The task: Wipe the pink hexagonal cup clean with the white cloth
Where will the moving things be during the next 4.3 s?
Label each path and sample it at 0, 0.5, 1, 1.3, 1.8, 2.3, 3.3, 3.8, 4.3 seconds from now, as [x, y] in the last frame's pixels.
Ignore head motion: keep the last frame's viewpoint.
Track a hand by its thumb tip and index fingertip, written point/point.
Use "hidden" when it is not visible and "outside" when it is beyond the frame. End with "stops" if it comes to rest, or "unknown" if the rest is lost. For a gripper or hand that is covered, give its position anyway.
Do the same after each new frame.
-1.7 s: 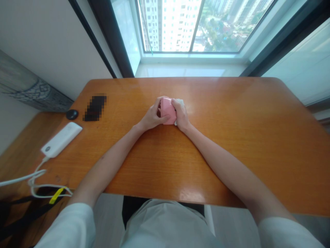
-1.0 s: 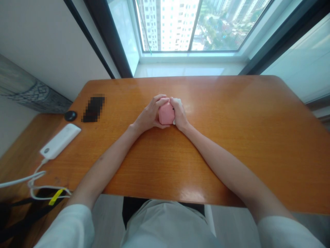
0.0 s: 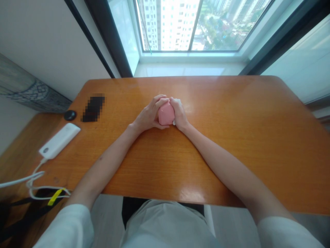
left hand: [169, 131]/[168, 100] [168, 114]/[166, 100] [168, 131]/[167, 98] [170, 129]/[168, 100] [168, 118]/[165, 97] [170, 129]/[168, 100] [168, 129]/[167, 99] [169, 122]/[165, 96] [169, 129]/[169, 99]

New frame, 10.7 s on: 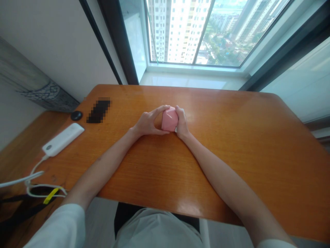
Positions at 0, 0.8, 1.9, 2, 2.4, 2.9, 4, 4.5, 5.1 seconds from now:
left hand: [168, 133]/[168, 107] [170, 130]/[167, 105] [169, 134]/[168, 106] [170, 133]/[168, 106] [170, 128]/[167, 108] [166, 134]/[167, 109] [167, 135]/[168, 108] [168, 126]/[166, 108] [167, 135]/[167, 106]
right hand: [177, 104]/[171, 115] [174, 105]/[173, 116] [173, 106]/[170, 116] [173, 106]/[169, 115] [171, 107]/[162, 113] [173, 105]/[168, 114] [173, 105]/[170, 115] [172, 106]/[166, 114] [174, 104]/[171, 116]

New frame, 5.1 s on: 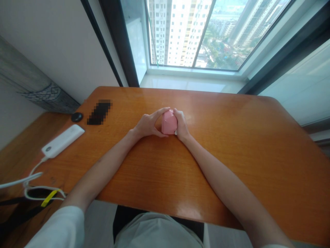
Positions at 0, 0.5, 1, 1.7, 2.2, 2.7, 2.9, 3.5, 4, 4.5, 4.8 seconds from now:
left hand: [168, 137]/[167, 108] [170, 126]/[167, 109] [168, 136]/[167, 108] [169, 136]/[169, 107] [168, 135]/[168, 107] [169, 136]/[168, 108] [170, 134]/[168, 108] [170, 127]/[166, 113] [169, 126]/[167, 105] [170, 136]/[171, 110] [170, 136]/[171, 111]

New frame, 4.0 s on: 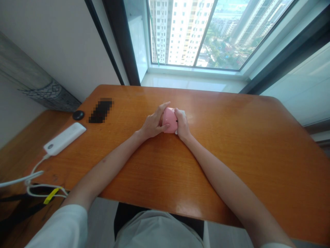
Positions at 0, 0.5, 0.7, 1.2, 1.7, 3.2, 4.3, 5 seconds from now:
left hand: [171, 125]/[169, 104] [172, 135]/[173, 109] [172, 135]/[173, 109] [172, 134]/[174, 110] [172, 135]/[173, 109] [173, 133]/[173, 108] [172, 129]/[170, 105] [171, 136]/[174, 110]

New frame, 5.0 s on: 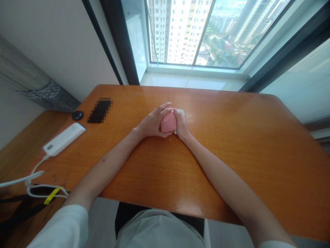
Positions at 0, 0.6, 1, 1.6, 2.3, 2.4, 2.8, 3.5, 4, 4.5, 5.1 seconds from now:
left hand: [171, 135]/[173, 109] [171, 135]/[172, 108] [172, 135]/[172, 108] [173, 125]/[171, 109] [171, 126]/[169, 105] [171, 129]/[170, 105] [171, 138]/[173, 109] [170, 136]/[171, 108] [172, 134]/[172, 108] [172, 122]/[170, 109] [171, 125]/[170, 106]

